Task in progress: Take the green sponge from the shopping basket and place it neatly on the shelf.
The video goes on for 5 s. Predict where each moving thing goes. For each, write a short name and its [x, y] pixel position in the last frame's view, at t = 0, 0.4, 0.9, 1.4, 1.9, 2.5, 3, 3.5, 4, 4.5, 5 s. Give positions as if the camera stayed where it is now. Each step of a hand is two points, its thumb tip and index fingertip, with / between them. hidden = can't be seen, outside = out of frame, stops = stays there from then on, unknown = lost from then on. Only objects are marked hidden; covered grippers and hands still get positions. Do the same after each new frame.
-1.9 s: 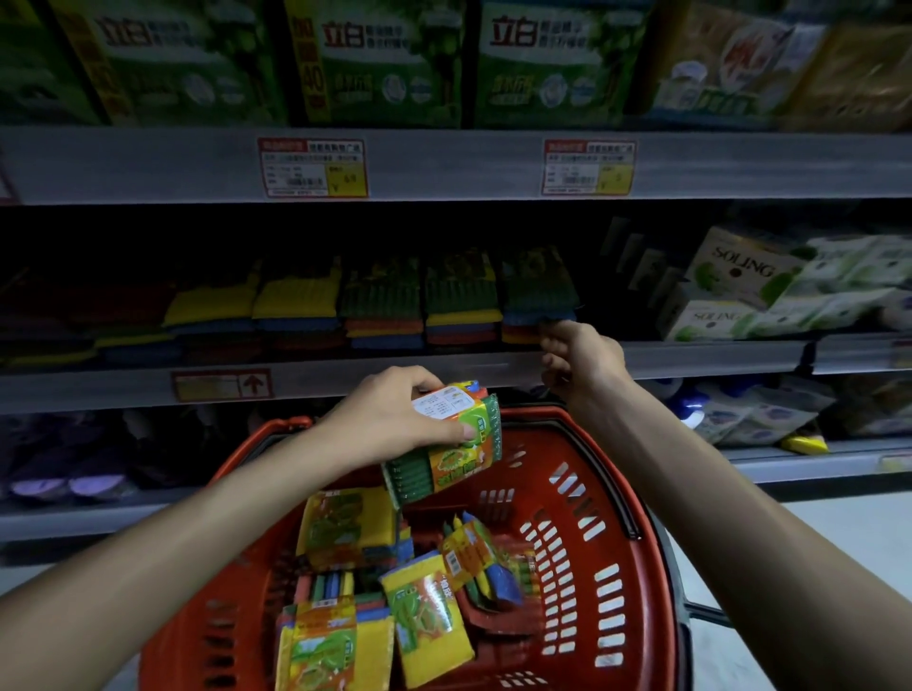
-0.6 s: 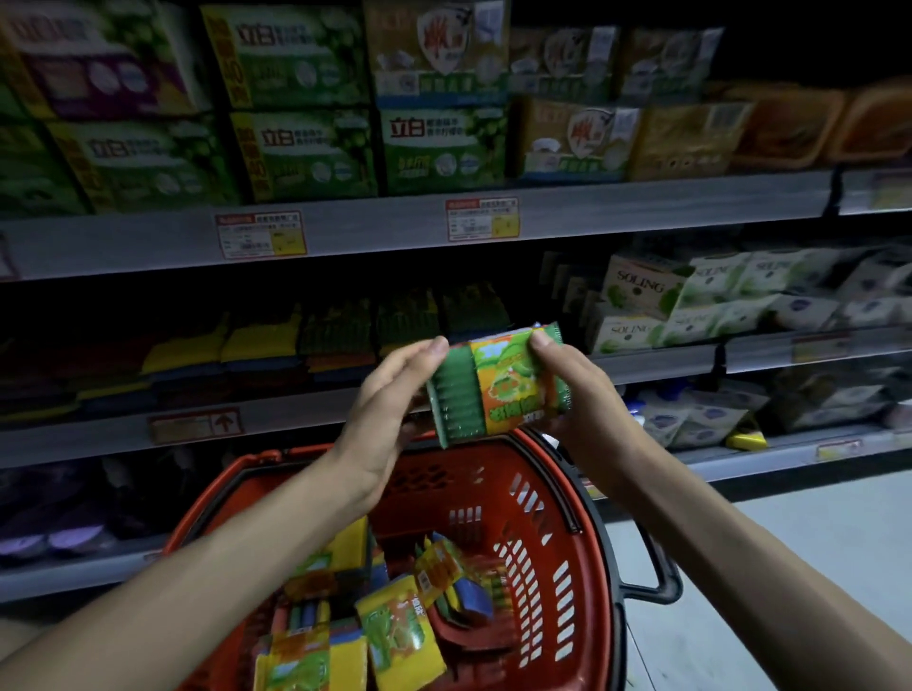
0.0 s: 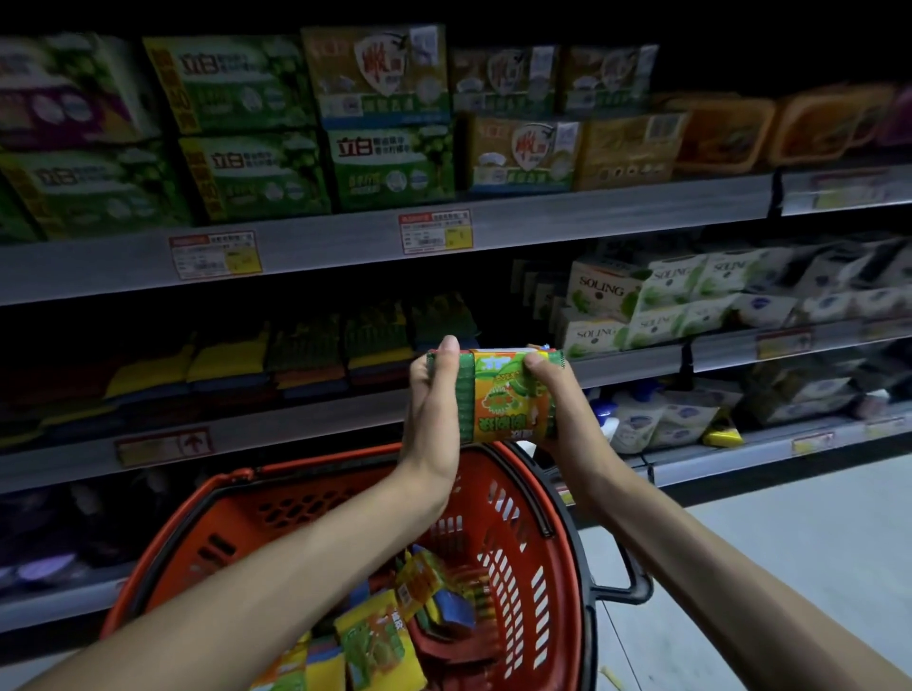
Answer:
green-topped sponge pack: [496, 395] [504, 390] [562, 377] [522, 334] [524, 315] [513, 325] stops
left hand: [450, 343]/[464, 356] [475, 337]/[476, 358] [531, 389]/[514, 388] [502, 357]/[502, 363] [518, 333]/[501, 349] [509, 329]/[500, 350] [457, 368]/[452, 375] [441, 356]/[430, 371] [436, 355]/[425, 366] [434, 359]/[427, 372] [442, 376]/[441, 380]
right hand: [529, 358]/[512, 356] [525, 355]/[518, 359] [561, 322]/[587, 315] [562, 346]/[577, 342] [551, 353]/[551, 336] [541, 345]/[535, 325] [547, 357]/[547, 363] [514, 355]/[529, 365] [514, 352]/[509, 358] [512, 353]/[512, 357] [494, 370]/[496, 375]

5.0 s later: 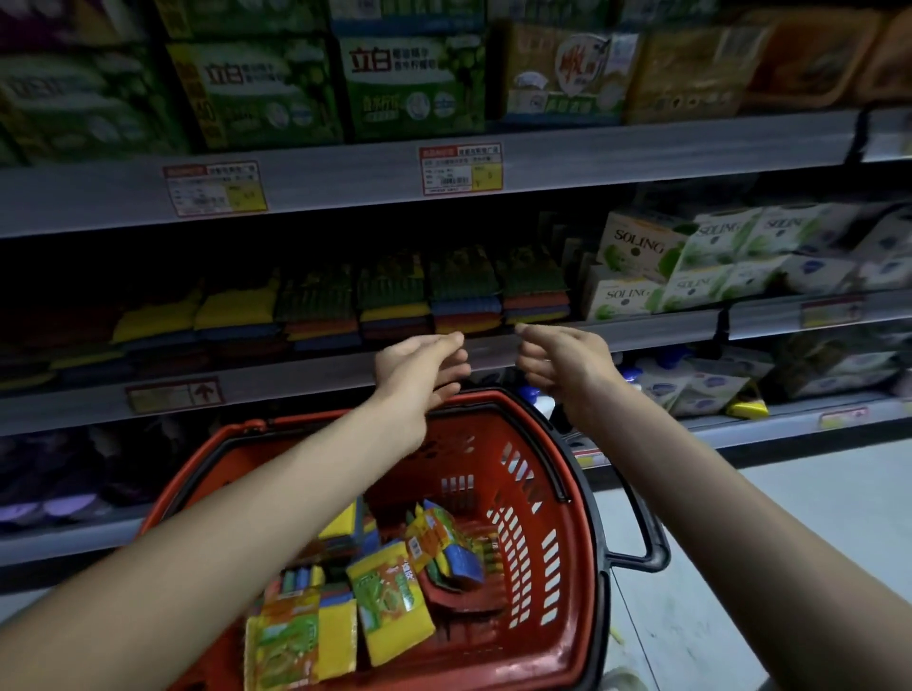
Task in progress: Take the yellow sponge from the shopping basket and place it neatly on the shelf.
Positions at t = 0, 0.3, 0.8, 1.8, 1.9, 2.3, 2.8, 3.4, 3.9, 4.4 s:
yellow-topped sponge pack: [335, 529] [335, 529] [335, 529] [324, 522] [325, 526] [328, 541] [349, 453] [379, 386] [407, 383] [412, 363]
yellow-topped sponge pack: [390, 601] [390, 601] [390, 601] [390, 621] [386, 624] [383, 606] [451, 479] [430, 480] [451, 485] [552, 504]
left hand: [461, 335]/[460, 339] [403, 420]/[403, 421] [288, 565]/[303, 495] [291, 558]/[300, 489] [294, 561]/[306, 491] [297, 589]/[311, 504] [319, 510]/[329, 413] [373, 451]/[352, 336] [394, 414]/[369, 346] [407, 383]/[379, 327]
right hand: [516, 330]/[518, 335] [456, 405]/[461, 406] [398, 568]/[420, 534] [371, 636]/[368, 546] [370, 642]/[363, 540] [365, 629]/[378, 522] [428, 468]/[438, 372] [417, 475]/[427, 340] [439, 474]/[463, 331] [526, 442]/[513, 379]

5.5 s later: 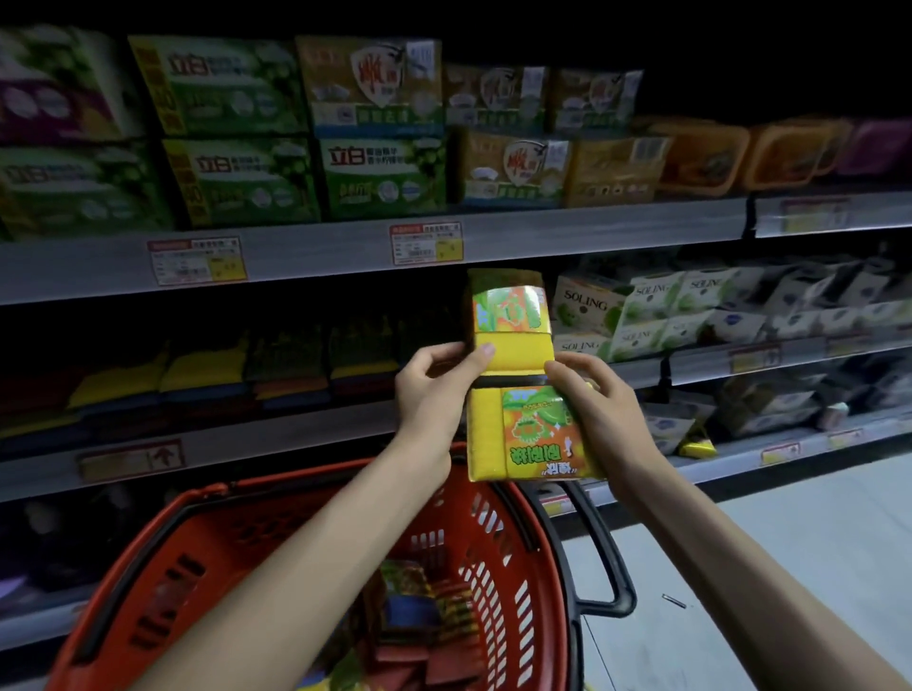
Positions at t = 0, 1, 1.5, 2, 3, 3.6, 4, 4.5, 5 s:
yellow-topped sponge pack: [510, 325] [503, 302] [498, 302] stops
yellow-topped sponge pack: [532, 432] [523, 412] [517, 409] [517, 407] [523, 437] [411, 479] [354, 443] [360, 433] [366, 361]
left hand: [491, 349]/[470, 350] [482, 339]/[493, 332] [481, 332]/[480, 326] [482, 327]/[477, 326] [442, 359]/[454, 353] [364, 450]/[393, 440] [303, 425]/[332, 411] [313, 420]/[329, 419] [335, 376]/[342, 390]
right hand: [548, 367]/[547, 358] [507, 335]/[527, 305] [503, 344]/[513, 312] [501, 337]/[531, 304] [527, 358]/[535, 347] [424, 382]/[432, 391] [361, 430]/[386, 402] [363, 403]/[400, 369] [431, 379]/[439, 376]

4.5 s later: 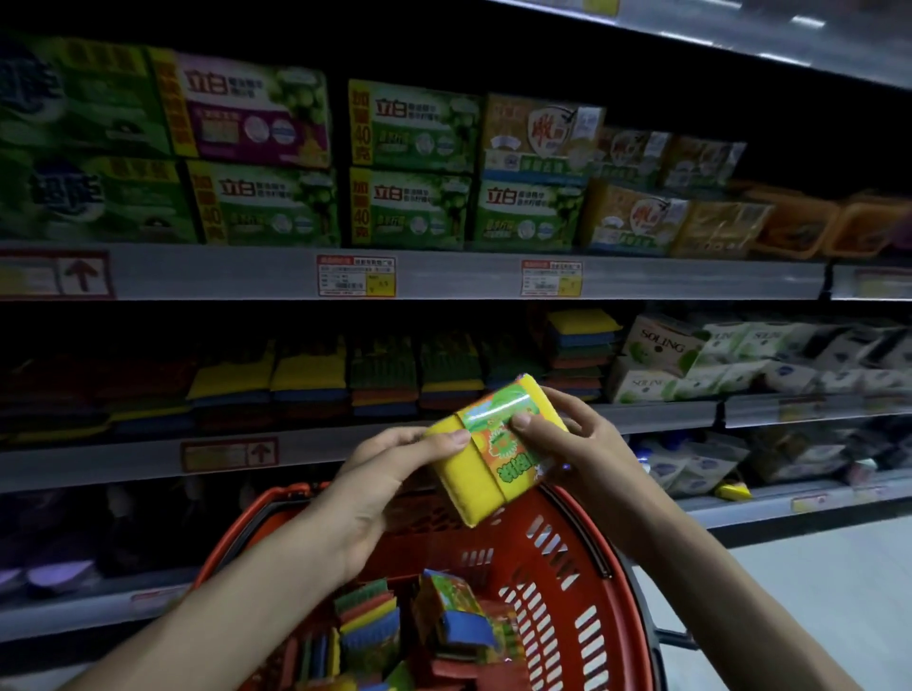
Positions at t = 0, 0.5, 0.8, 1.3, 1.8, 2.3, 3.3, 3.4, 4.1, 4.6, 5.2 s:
yellow-topped sponge pack: [497, 449] [489, 381] [494, 353] [508, 336] [517, 338] stops
left hand: [480, 434]/[460, 432] [471, 393]/[459, 405] [477, 361]/[457, 381] [482, 333]/[480, 364] [486, 363]/[488, 348] [485, 365]/[480, 357] [500, 377]/[502, 387] [501, 378]/[507, 388] [506, 375]/[514, 385] [500, 380]/[506, 381] [507, 381]/[506, 386]
right hand: [512, 422]/[522, 391] [554, 404]/[553, 401] [530, 422]/[529, 387] [524, 394]/[541, 340] [529, 374]/[552, 340] [559, 391]/[555, 377] [582, 367]/[572, 380] [581, 367]/[567, 374] [581, 366]/[576, 374] [582, 377]/[579, 378] [569, 379]/[566, 382]

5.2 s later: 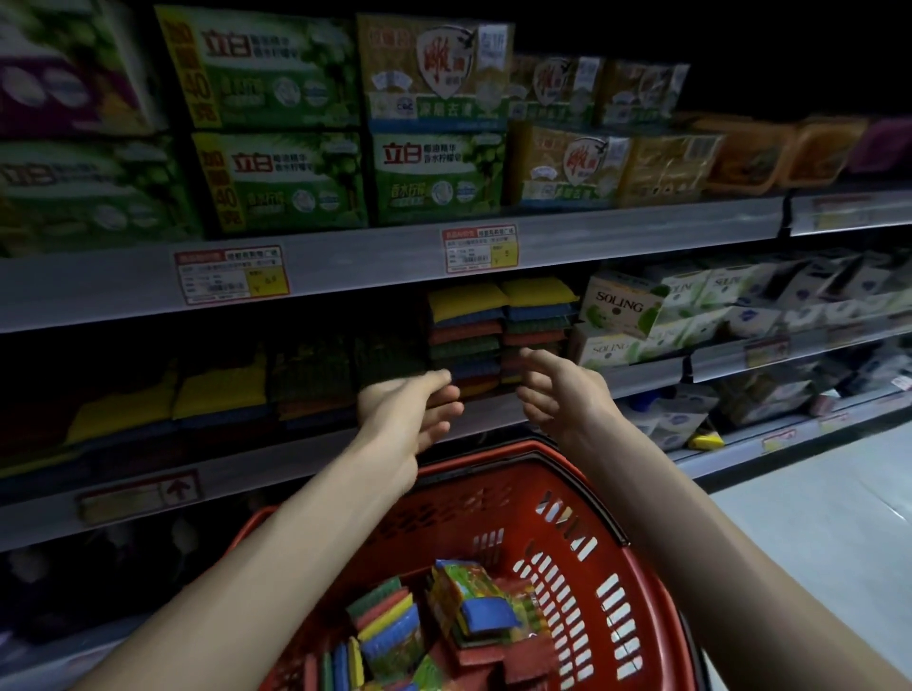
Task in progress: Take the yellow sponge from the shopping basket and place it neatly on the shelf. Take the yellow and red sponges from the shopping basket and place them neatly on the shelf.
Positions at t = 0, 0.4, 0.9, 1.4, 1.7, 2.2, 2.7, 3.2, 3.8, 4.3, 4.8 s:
red-topped sponge pack: [333, 668] [333, 668] [333, 668] [333, 668] [333, 668] [333, 668] hidden hidden hidden [355, 580] [435, 516]
left hand: [449, 373]/[449, 378] [417, 471]/[425, 463] [356, 685]/[363, 593] outside/[275, 682] outside outside outside outside outside outside outside/[244, 609]
right hand: [521, 360]/[517, 363] [498, 450]/[497, 448] [540, 648]/[539, 563] [535, 685]/[531, 598] outside/[490, 615] outside/[395, 640] outside/[262, 677] outside/[261, 669] outside/[267, 654] [334, 588]/[351, 536] [437, 523]/[451, 462]

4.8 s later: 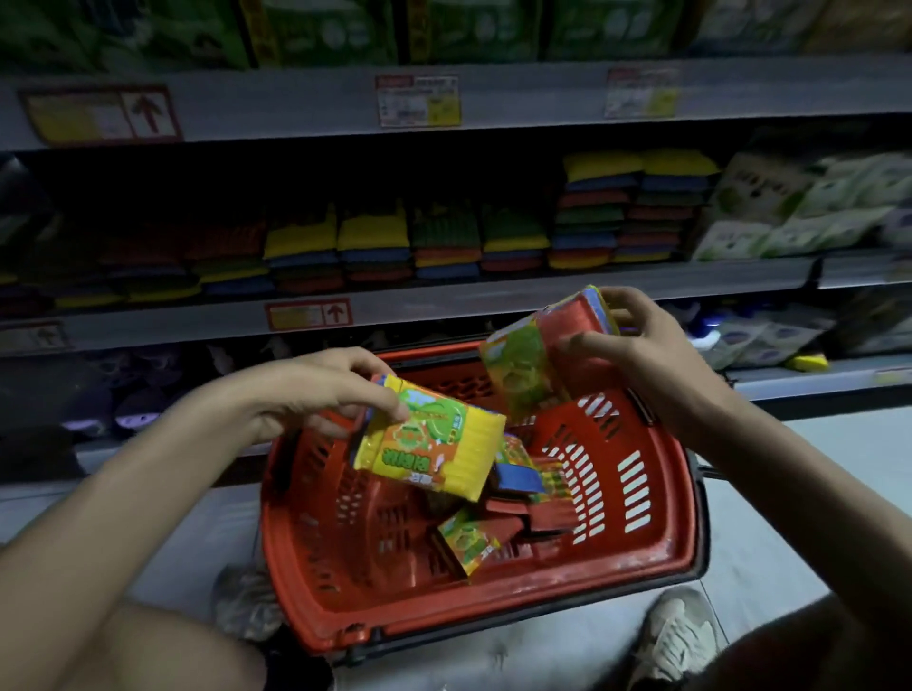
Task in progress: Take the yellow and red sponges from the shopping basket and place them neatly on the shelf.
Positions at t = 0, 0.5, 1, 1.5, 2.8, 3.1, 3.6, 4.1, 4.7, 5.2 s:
yellow-topped sponge pack: [429, 439] [404, 375] [392, 307] [435, 288] [473, 228] [464, 220] [483, 214] [499, 184] [511, 191] [514, 183]
red-topped sponge pack: [549, 353] [560, 371] [536, 407] [521, 416] [501, 375] [519, 360] [532, 397] [524, 358] [523, 329] [521, 334]
left hand: [415, 424]/[405, 386] [402, 336]/[397, 312] [373, 256]/[369, 258] [415, 248]/[400, 237] [479, 271]/[439, 251] [456, 250]/[427, 263] [464, 238]/[446, 251] [471, 213]/[457, 205] [482, 241]/[477, 207] [479, 234]/[469, 208]
right hand: [565, 341]/[578, 300] [571, 315]/[568, 284] [516, 375]/[504, 325] [482, 324]/[489, 281] [511, 272]/[502, 281] [532, 257]/[529, 268] [514, 304]/[524, 233] [509, 272]/[536, 195] [512, 244]/[551, 187] [517, 241]/[558, 198]

